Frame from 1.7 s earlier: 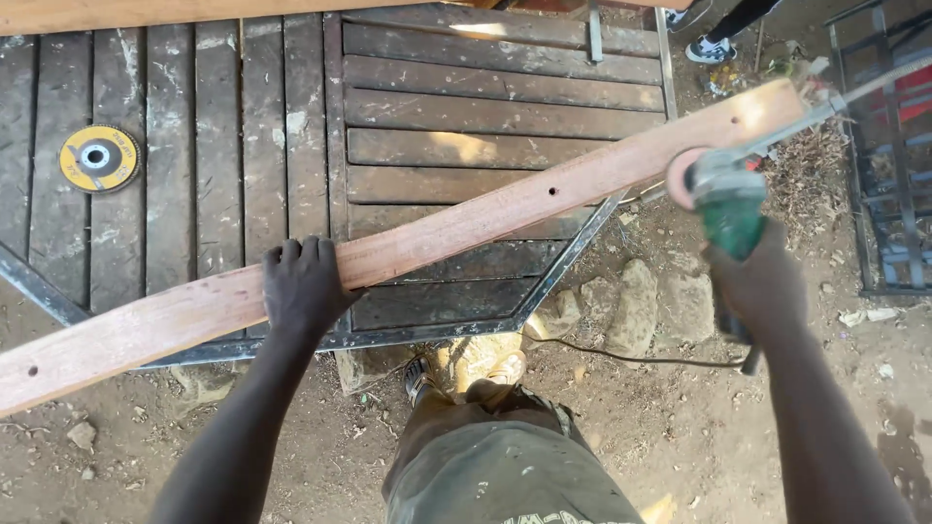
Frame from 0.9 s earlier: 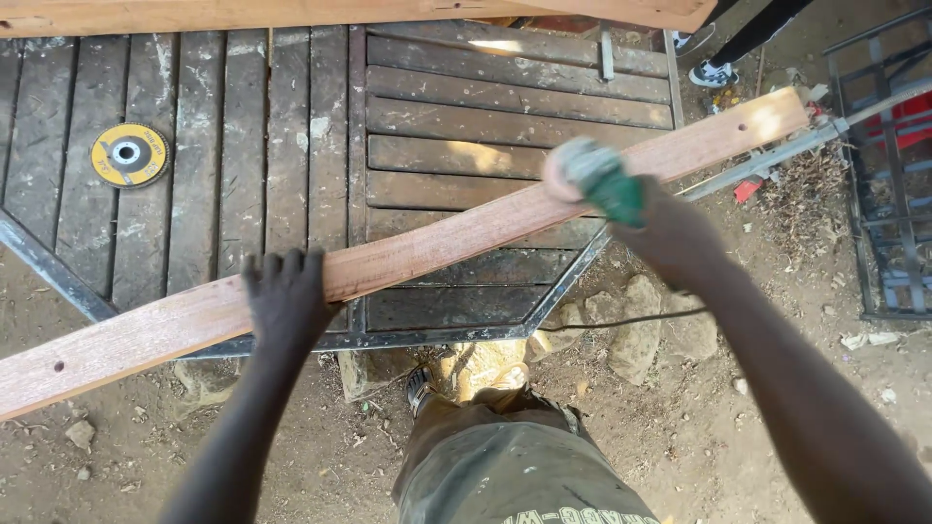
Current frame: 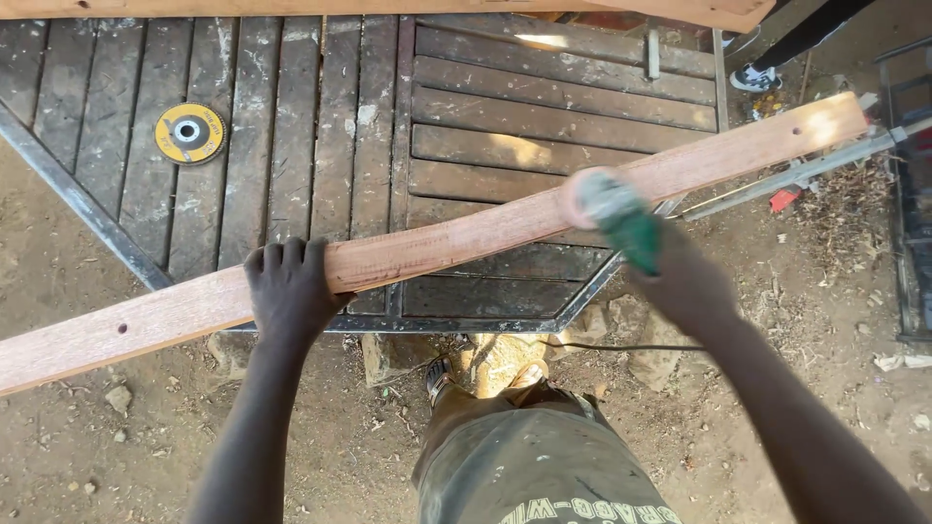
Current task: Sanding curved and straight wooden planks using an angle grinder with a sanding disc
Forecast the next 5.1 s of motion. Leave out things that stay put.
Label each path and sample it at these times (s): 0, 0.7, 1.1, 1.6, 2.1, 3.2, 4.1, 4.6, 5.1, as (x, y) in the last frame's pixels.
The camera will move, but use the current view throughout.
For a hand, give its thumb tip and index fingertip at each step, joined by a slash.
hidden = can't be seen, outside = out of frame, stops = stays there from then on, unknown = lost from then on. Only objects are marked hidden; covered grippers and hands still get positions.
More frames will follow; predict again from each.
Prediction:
curved wooden plank: (430, 247) (417, 250) (478, 256) (465, 224) (449, 225) stops
green angle grinder: (629, 230) (715, 399) (711, 427) (714, 442) (695, 418) (606, 306) (497, 356) (197, 304) outside
left hand: (351, 298)/(320, 250) (358, 294)/(354, 242) (440, 286)/(445, 238) (495, 240)/(464, 211) (397, 230)/(419, 174) (637, 426)/(596, 385) (504, 424)/(503, 409) (163, 346)/(231, 339) outside
right hand: (626, 261)/(638, 235) (731, 388)/(698, 387) (730, 416)/(700, 410) (733, 435)/(699, 423) (714, 411)/(678, 407) (588, 327)/(602, 315) (472, 386)/(487, 376) (176, 343)/(230, 325) outside

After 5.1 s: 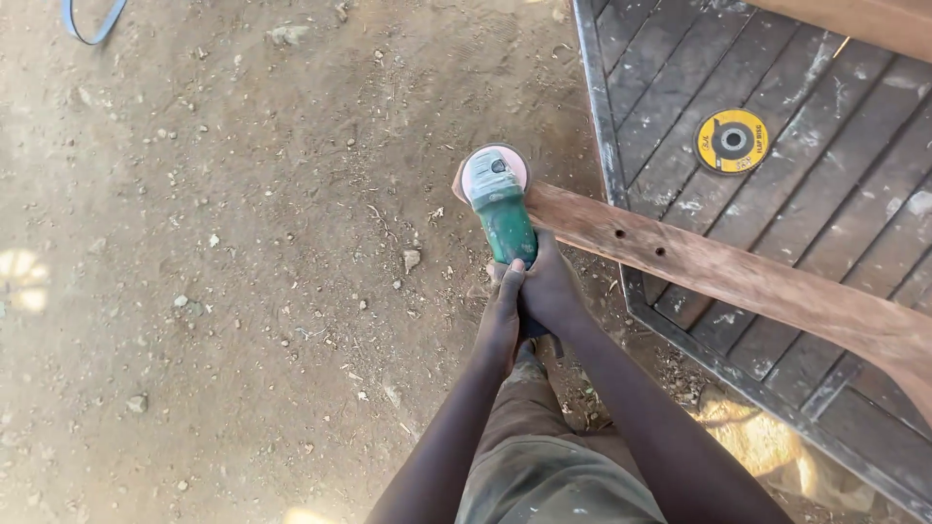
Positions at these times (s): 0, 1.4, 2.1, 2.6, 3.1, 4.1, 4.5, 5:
curved wooden plank: (881, 335) (885, 361) (859, 355) (823, 334) (762, 321) (769, 321) (765, 319) (759, 316)
green angle grinder: (507, 230) outside outside outside outside outside outside outside
left hand: (527, 256)/(533, 258) (736, 307)/(769, 253) (771, 334)/(816, 274) outside (881, 472)/outside (859, 457)/(924, 425) (859, 459)/(926, 423) (857, 446)/(915, 420)
right hand: (497, 267)/(521, 242) (900, 436)/outside outside outside outside outside outside outside

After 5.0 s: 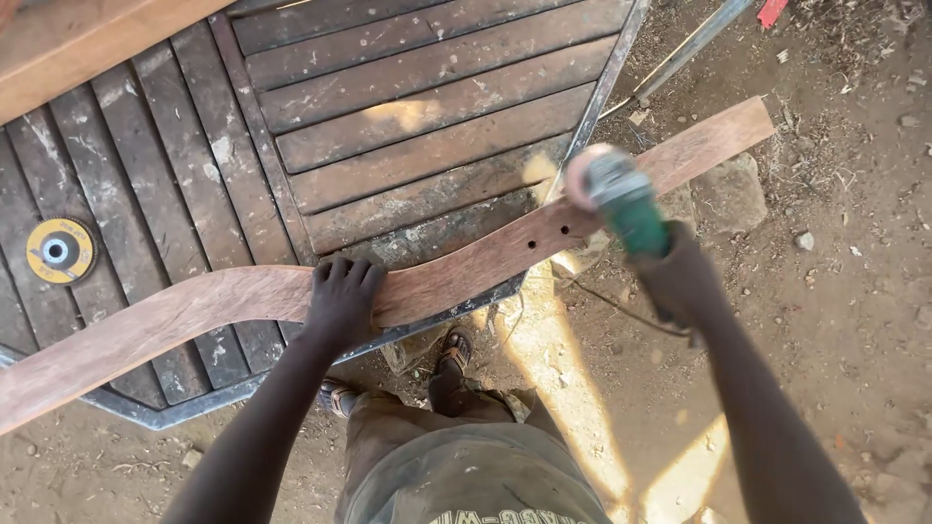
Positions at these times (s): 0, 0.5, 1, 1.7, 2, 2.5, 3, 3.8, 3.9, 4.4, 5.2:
curved wooden plank: (291, 293) (296, 292) (295, 296) (318, 282) (364, 259) (356, 235) (364, 231) (377, 250) (375, 257) (392, 250) (392, 250)
green angle grinder: (633, 221) (619, 232) (744, 175) (674, 394) (669, 392) (628, 354) (599, 375) (557, 345) (538, 340) (419, 326) (143, 421)
left hand: (373, 330)/(376, 277) (379, 331)/(378, 276) (387, 330)/(384, 272) (400, 314)/(408, 268) (413, 253)/(419, 215) (378, 270)/(354, 211) (363, 279)/(339, 223) (322, 335)/(274, 281) (289, 351)/(240, 308) (166, 448)/(106, 423) outside
right hand: (619, 265)/(645, 234) (601, 271)/(630, 243) (736, 196)/(746, 197) (676, 389)/(649, 400) (670, 394)/(646, 397) (621, 372)/(611, 362) (588, 391)/(597, 378) (541, 377)/(561, 361) (522, 368)/(544, 351) (397, 366)/(442, 330) (113, 475)/(186, 417)

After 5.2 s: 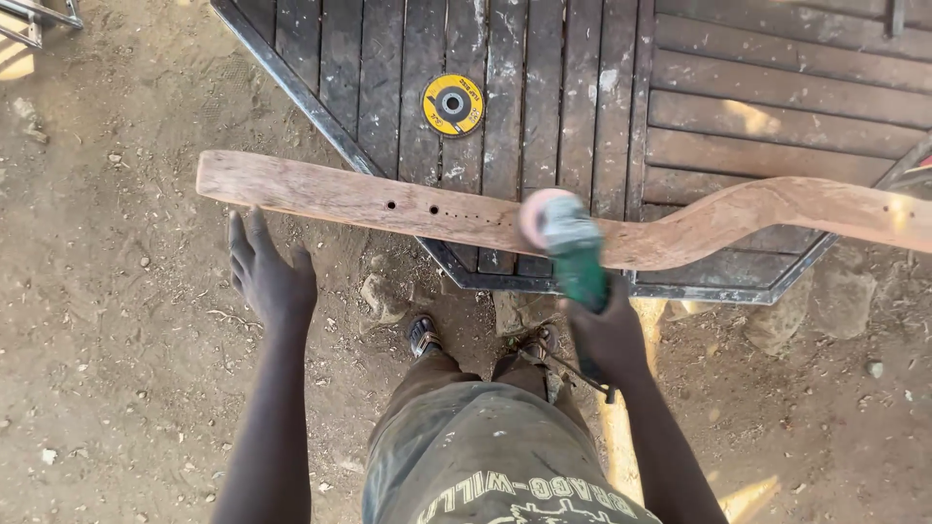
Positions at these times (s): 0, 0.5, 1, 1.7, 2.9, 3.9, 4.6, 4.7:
curved wooden plank: (709, 221) (709, 221) (664, 243) (647, 260) (693, 232) (695, 236) stops
green angle grinder: (577, 269) (629, 274) (346, 197) (276, 288) (434, 315) (555, 346) (473, 318) (560, 337)
left hand: (297, 249)/(252, 207) (271, 240)/(230, 209) (151, 212)/(226, 180) (138, 270)/(224, 229) (205, 217)/(213, 244) (206, 228)/(214, 256) (209, 227)/(222, 256) (211, 225)/(223, 253)
right hand: (556, 302)/(593, 281) (605, 292)/(645, 286) (341, 238)/(379, 188) (296, 331)/(310, 273) (426, 362)/(463, 316) (531, 380)/(576, 356) (464, 362)/(505, 317) (536, 380)/(583, 350)

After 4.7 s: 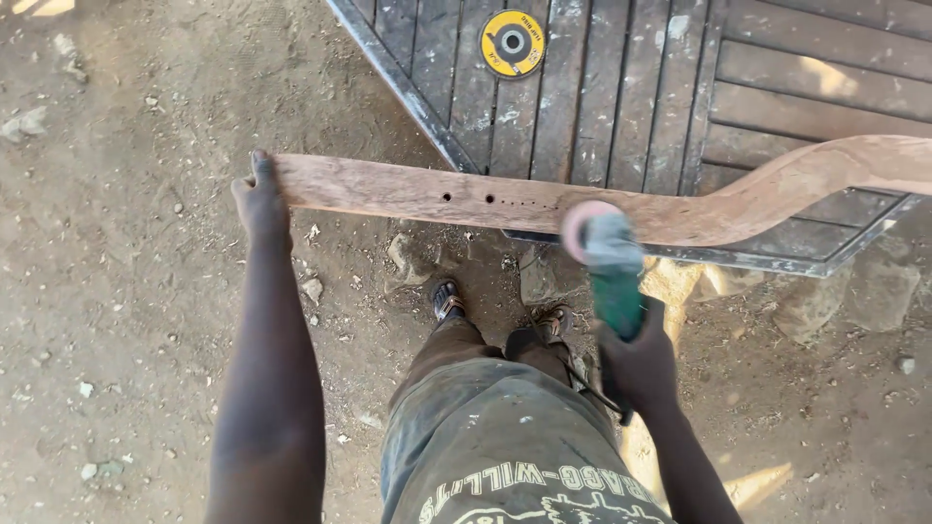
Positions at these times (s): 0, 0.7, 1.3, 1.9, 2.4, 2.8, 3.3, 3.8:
curved wooden plank: (772, 192) (772, 191) (775, 183) (768, 187) (785, 188) (803, 185) (792, 185) (807, 179)
green angle grinder: (615, 284) (477, 243) (531, 257) (626, 266) (644, 262) (703, 271) (916, 219) (830, 218)
left hand: (262, 149)/(270, 183) (257, 149)/(263, 182) (262, 162)/(266, 193) (254, 161)/(262, 192) (353, 171)/(325, 142) (390, 175)/(354, 151) (626, 220)/(598, 173) (631, 188)/(593, 165)
right hand: (588, 324)/(635, 300) (476, 287)/(508, 241) (521, 293)/(562, 261) (603, 297)/(645, 277) (620, 297)/(646, 285) (688, 308)/(713, 289) (893, 235)/(913, 238) (836, 257)/(843, 223)

